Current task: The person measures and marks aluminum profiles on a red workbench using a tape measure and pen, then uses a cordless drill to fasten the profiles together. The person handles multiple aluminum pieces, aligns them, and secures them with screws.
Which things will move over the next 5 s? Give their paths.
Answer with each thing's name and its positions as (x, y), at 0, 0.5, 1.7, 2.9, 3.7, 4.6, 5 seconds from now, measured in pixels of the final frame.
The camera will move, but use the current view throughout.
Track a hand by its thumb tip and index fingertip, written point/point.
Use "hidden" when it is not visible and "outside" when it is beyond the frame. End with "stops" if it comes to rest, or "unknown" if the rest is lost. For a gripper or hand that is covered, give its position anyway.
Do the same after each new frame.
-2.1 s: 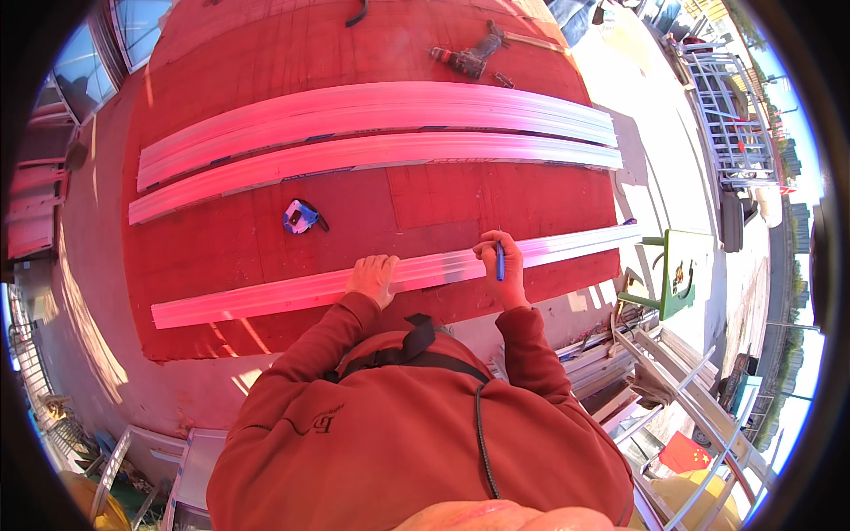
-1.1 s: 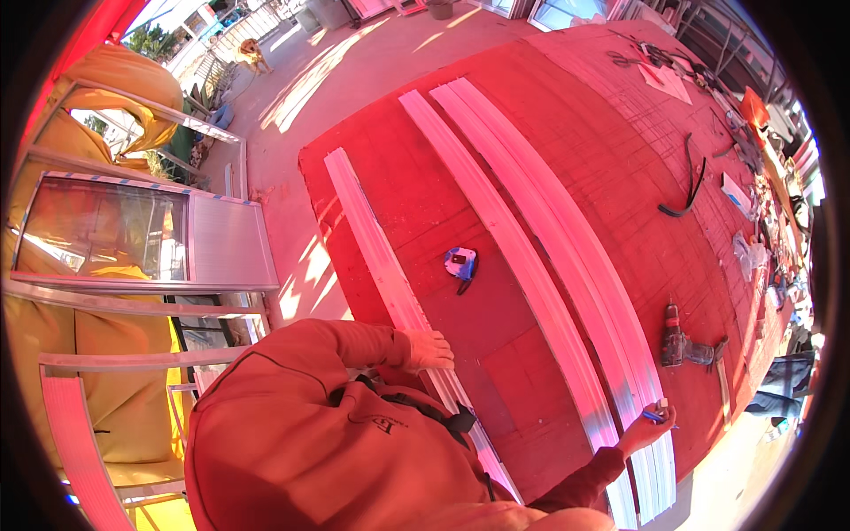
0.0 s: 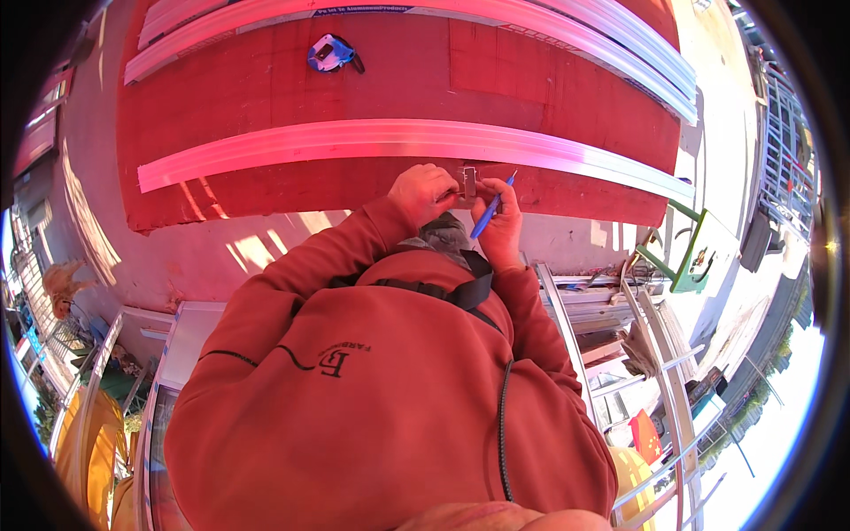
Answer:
blue marker pen: (490, 211) (504, 161) (505, 162) (528, 169) (524, 169) (533, 149) (525, 146)
small aluminum offcut template: (469, 183) (497, 145) stops
long aluminum profile: (432, 138) (455, 141) stops
left hand: (451, 199)/(455, 191) (464, 152)/(468, 144) stops
right hand: (471, 197)/(485, 182) (497, 156)/(497, 146) (506, 155)/(501, 145) (510, 165)/(512, 157) (507, 163)/(508, 155) (523, 142)/(521, 139) (514, 141)/(511, 139)

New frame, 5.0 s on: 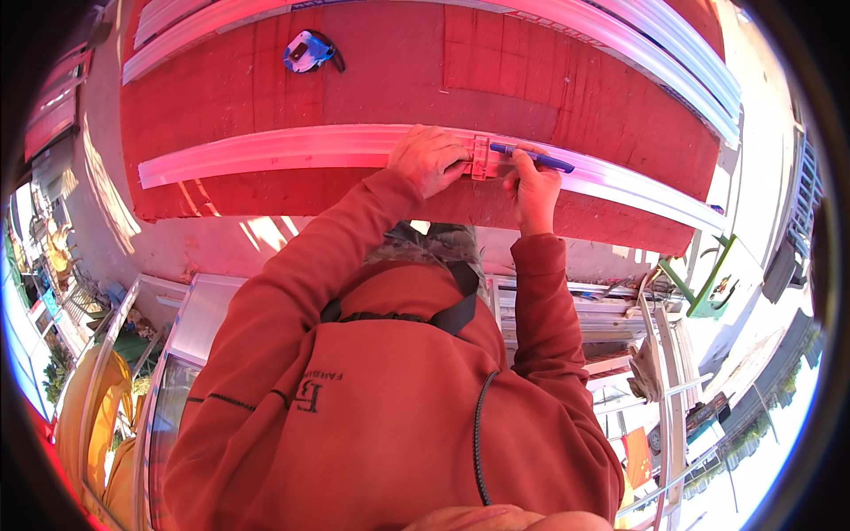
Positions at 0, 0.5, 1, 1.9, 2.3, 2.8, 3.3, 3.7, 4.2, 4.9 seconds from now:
blue marker pen: (531, 157) (530, 157) (530, 157) (596, 118) (516, 8) (528, 32) (556, 61) stops
small aluminum offcut template: (479, 158) (480, 158) (480, 158) (461, 107) outside (452, 18) (503, 44) stops
long aluminum profile: hidden hidden hidden outside outside (454, 5) (484, 33) stops
left hand: (460, 165)/(462, 158) (461, 166)/(463, 159) (461, 167)/(464, 158) (445, 122)/(446, 115) outside (434, 25)/(435, 15) (483, 51)/(486, 43) stops
right hand: (518, 150)/(516, 146) (515, 150)/(513, 145) (515, 150)/(513, 144) (578, 98)/(580, 85) (508, 14)/outside (521, 35)/(515, 19) (546, 62)/(544, 43) stops

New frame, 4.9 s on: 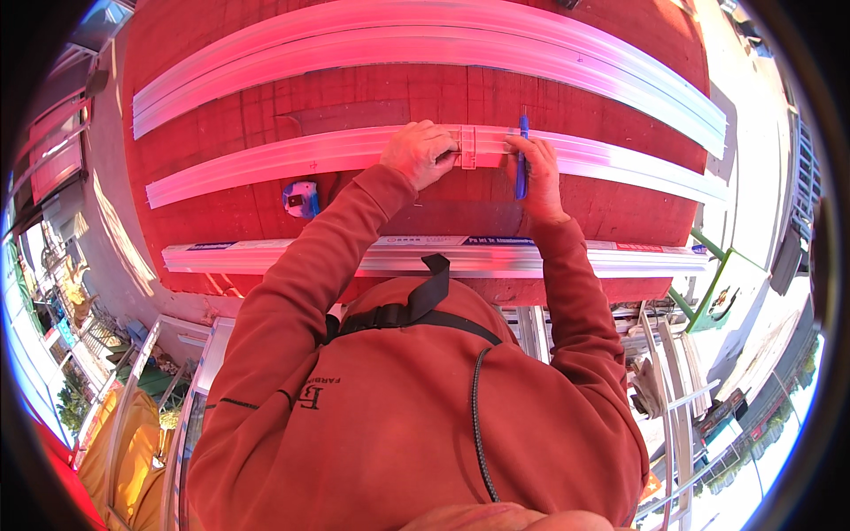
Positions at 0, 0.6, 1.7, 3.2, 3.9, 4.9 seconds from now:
blue marker pen: (522, 157) (544, 186) (522, 176) (521, 148) (522, 150) (554, 131)
small aluminum offcut template: (467, 147) (466, 149) (469, 148) (472, 153) (473, 154) (518, 120)
long aluminum profile: (449, 46) (449, 46) (449, 46) (449, 46) (449, 46) (421, 49)
left hand: (450, 154)/(451, 150) (453, 155)/(452, 151) (454, 156)/(453, 152) (454, 163)/(453, 156) (455, 164)/(455, 156) (397, 50)/(396, 42)
right hand: (513, 156)/(511, 138) (531, 177)/(529, 168) (506, 168)/(504, 162) (509, 141)/(505, 141) (511, 143)/(506, 141) (535, 129)/(539, 118)

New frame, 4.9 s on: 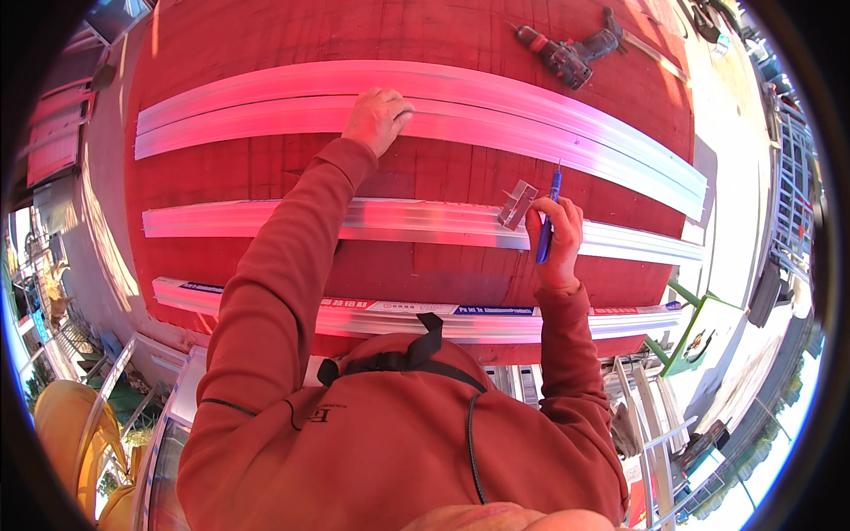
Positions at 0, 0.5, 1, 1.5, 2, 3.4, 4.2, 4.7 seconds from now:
blue marker pen: (549, 216) (499, 174) (501, 175) (501, 173) (513, 173) (523, 183) (524, 201) (517, 196)
small aluminum offcut template: (517, 204) (471, 172) stops
long aluminum profile: (432, 119) (443, 166) (449, 171) stops
left hand: (409, 118)/(409, 109) (450, 168)/(452, 160) (451, 171)/(456, 164) (452, 171)/(456, 164) (451, 171)/(456, 163) (451, 176)/(457, 168) (452, 170)/(458, 163) (453, 169)/(458, 162)
right hand: (531, 212)/(536, 205) (488, 174)/(490, 166) (489, 177)/(489, 167) (488, 176)/(488, 166) (503, 174)/(500, 160) (508, 179)/(509, 173) (528, 194)/(515, 192) (518, 188)/(505, 187)

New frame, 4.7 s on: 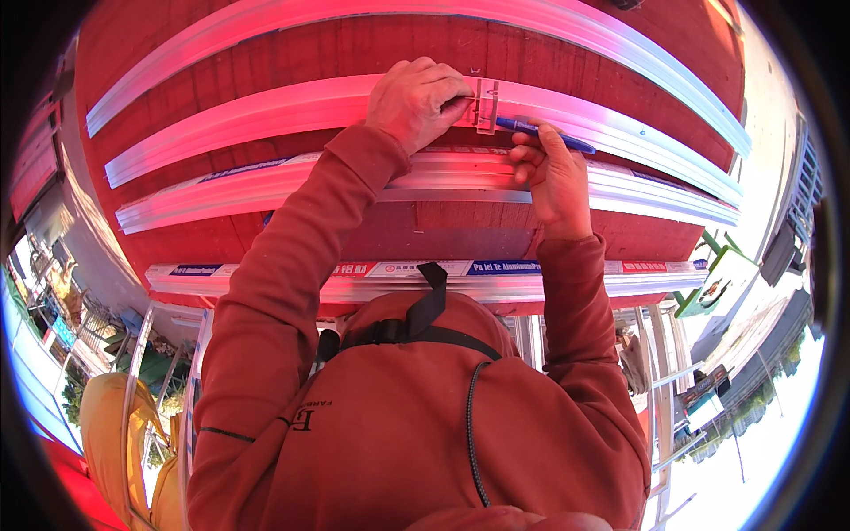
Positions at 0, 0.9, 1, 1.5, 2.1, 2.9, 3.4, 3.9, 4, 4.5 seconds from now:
blue marker pen: (545, 135) (545, 134) (546, 135) (569, 91) (581, 61) (585, 70) (585, 69) (586, 70) (586, 69) (587, 63)
small aluminum offcut template: (485, 106) (488, 107) (488, 108) outside (487, 51) (496, 58) stops
long aluminum profile: (456, 4) (456, 4) (456, 4) outside (455, 51) (463, 60) stops
left hand: (459, 100)/(465, 93) (461, 102)/(467, 95) (461, 102)/(467, 95) (401, 2)/outside (460, 41)/(460, 35) (463, 55)/(475, 45) stops
right hand: (546, 126)/(528, 122) (546, 126)/(529, 120) (548, 125)/(531, 120) (548, 87)/(555, 60) (565, 60)/(563, 40) (571, 72)/(571, 52) (571, 71)/(571, 52) (570, 72)/(571, 52) (572, 72)/(573, 50) (580, 56)/(570, 50)

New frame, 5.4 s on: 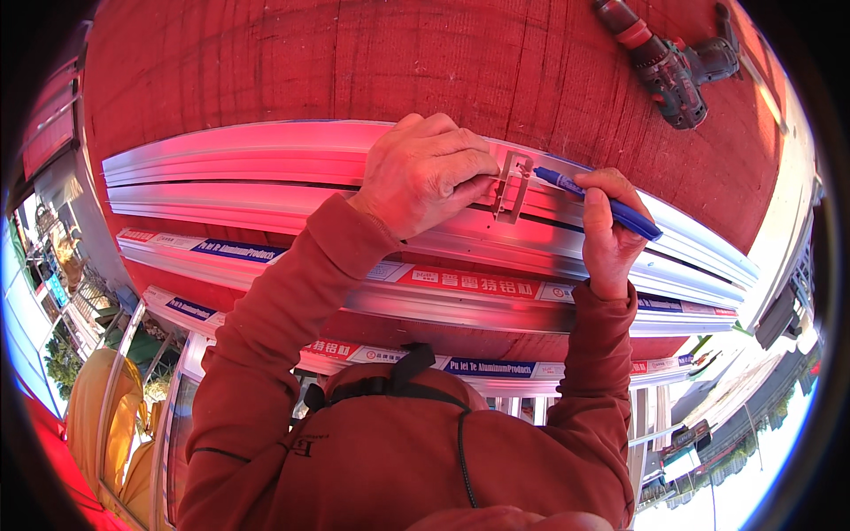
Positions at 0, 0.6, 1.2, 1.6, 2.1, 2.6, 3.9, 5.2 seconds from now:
blue marker pen: (598, 202) (613, 208) (575, 226) (572, 223) (573, 224) (584, 235) (372, 462) (384, 523)
small aluminum offcut template: (511, 187) (511, 186) (513, 187) (512, 186) (511, 186) (513, 155) outside outside
long aluminum profile: (474, 167) (474, 167) (478, 173) (476, 172) (474, 171) (434, 166) stops
left hand: (475, 179)/(491, 170) (475, 176)/(488, 168) (477, 164)/(490, 161) (478, 165)/(488, 162) (481, 168)/(491, 162) (479, 136)/(479, 125) (367, 473)/(368, 474) (341, 489)/(363, 480)
right hand: (588, 190)/(581, 184) (612, 195)/(604, 185) (585, 221)/(572, 209) (576, 216)/(566, 206) (576, 217)/(567, 205) (596, 231)/(584, 220) (377, 453)/(366, 444) outside

